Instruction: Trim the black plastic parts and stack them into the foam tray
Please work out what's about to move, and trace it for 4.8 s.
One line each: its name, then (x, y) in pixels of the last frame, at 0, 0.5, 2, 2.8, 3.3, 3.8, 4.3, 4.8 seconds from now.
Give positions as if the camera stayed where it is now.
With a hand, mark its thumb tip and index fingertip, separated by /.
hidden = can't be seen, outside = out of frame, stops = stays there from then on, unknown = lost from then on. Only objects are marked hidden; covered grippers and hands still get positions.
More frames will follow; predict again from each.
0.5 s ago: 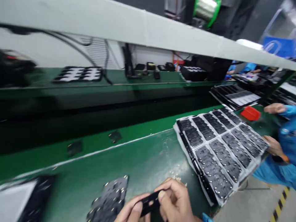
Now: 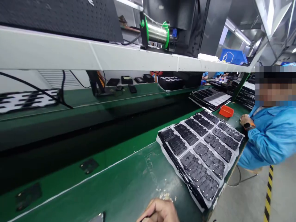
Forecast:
black plastic plate: (29, 195) (29, 195) (29, 195) (29, 195) (78, 173) (106, 172) outside outside

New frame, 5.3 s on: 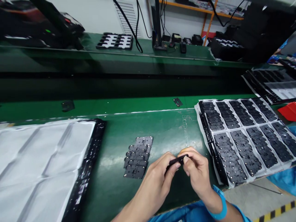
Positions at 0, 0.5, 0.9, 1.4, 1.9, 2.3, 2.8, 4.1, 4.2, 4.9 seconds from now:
black plastic plate: (178, 160) (179, 159) (180, 160) (180, 158) (178, 159) (176, 160) (177, 156) (174, 149) (177, 150) (173, 154)
left hand: (178, 162)/(179, 173) (178, 160)/(177, 172) (181, 160)/(180, 171) (180, 160)/(178, 170) (173, 155)/(179, 163) (171, 152)/(177, 164) (171, 150)/(178, 158) (173, 150)/(175, 153) (174, 151)/(176, 153) (169, 154)/(174, 163)
right hand: (184, 156)/(178, 164) (185, 156)/(179, 161) (187, 154)/(182, 164) (193, 157)/(185, 155) (188, 157)/(185, 169) (186, 160)/(181, 171) (187, 156)/(183, 169) (192, 155)/(184, 149) (193, 153)/(185, 150) (182, 154)/(179, 148)

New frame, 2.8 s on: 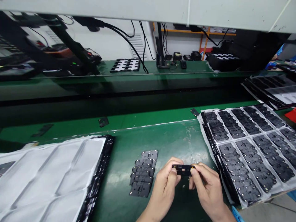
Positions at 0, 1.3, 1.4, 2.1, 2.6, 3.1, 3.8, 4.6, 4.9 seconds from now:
black plastic plate: (183, 170) (179, 162) (182, 163) (178, 168) (175, 173) (169, 176) (171, 181) (172, 186) (173, 186)
left hand: (177, 163)/(184, 172) (179, 163)/(181, 166) (179, 164)/(182, 167) (175, 167)/(181, 178) (170, 169)/(179, 176) (164, 170)/(172, 180) (165, 178)/(173, 192) (167, 183)/(176, 195) (168, 183)/(176, 197)
right hand: (193, 170)/(190, 184) (198, 169)/(190, 162) (199, 166)/(191, 163) (188, 168)/(185, 161) (187, 173)/(181, 169) (183, 178)/(176, 171) (181, 175)/(178, 179) (182, 176)/(179, 183) (182, 175)/(181, 183)

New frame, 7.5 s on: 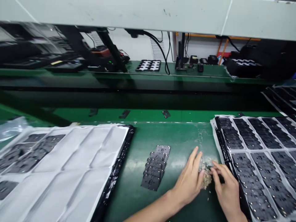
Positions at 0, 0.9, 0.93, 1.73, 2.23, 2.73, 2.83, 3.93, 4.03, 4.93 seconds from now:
black plastic plate: (166, 113) (173, 121) (173, 121) (210, 139) (239, 167) (236, 170) (235, 170) (223, 166) (222, 167) (211, 168)
left hand: (201, 171)/(203, 153) (173, 116)/(170, 111) (173, 116)/(170, 112) (212, 134)/(203, 133) (228, 159)/(216, 165) (219, 168)/(216, 179) (217, 169)/(214, 180) (210, 167)/(207, 180) (209, 165)/(207, 181) (200, 161)/(195, 172)
right hand: (213, 170)/(210, 163) (199, 174)/(192, 169) (199, 175)/(192, 170) unknown

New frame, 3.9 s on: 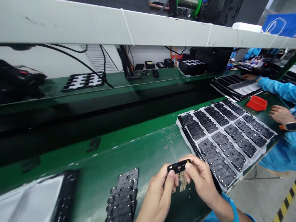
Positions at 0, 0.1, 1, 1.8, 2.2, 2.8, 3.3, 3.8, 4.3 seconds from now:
black plastic plate: (179, 166) (177, 168) (169, 174) (168, 177) (171, 175) (175, 170) (173, 176) (166, 182) (165, 185)
left hand: (174, 171)/(176, 185) (173, 170)/(176, 186) (164, 170)/(164, 184) (162, 170)/(162, 188) (166, 175)/(167, 191) (172, 182)/(173, 181) (169, 176)/(172, 185) (163, 178)/(171, 183) (161, 180)/(170, 187)
right hand: (185, 163)/(178, 166) (185, 163)/(179, 168) (178, 172)/(170, 176) (178, 175)/(169, 180) (181, 172)/(174, 176) (184, 167)/(178, 171) (182, 171)/(174, 174) (179, 173)/(171, 178) (176, 176)/(168, 181)

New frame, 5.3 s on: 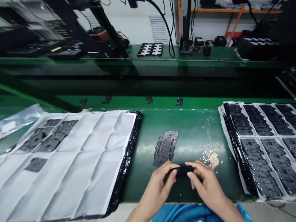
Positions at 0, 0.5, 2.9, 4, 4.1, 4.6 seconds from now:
black plastic plate: (183, 170) (161, 164) (165, 161) stops
black plastic plate: (149, 99) (149, 99) (241, 159) (228, 151) (227, 151) (224, 152)
left hand: (179, 168)/(182, 171) (158, 166)/(159, 154) (212, 160)/(201, 169) (212, 156)/(207, 165) (212, 155)/(207, 163) (203, 149)/(201, 164)
right hand: (190, 170)/(184, 166) (187, 171)/(175, 170) (223, 155)/(208, 153) (217, 152)/(210, 154) (216, 154)/(210, 153) (219, 154)/(211, 157)

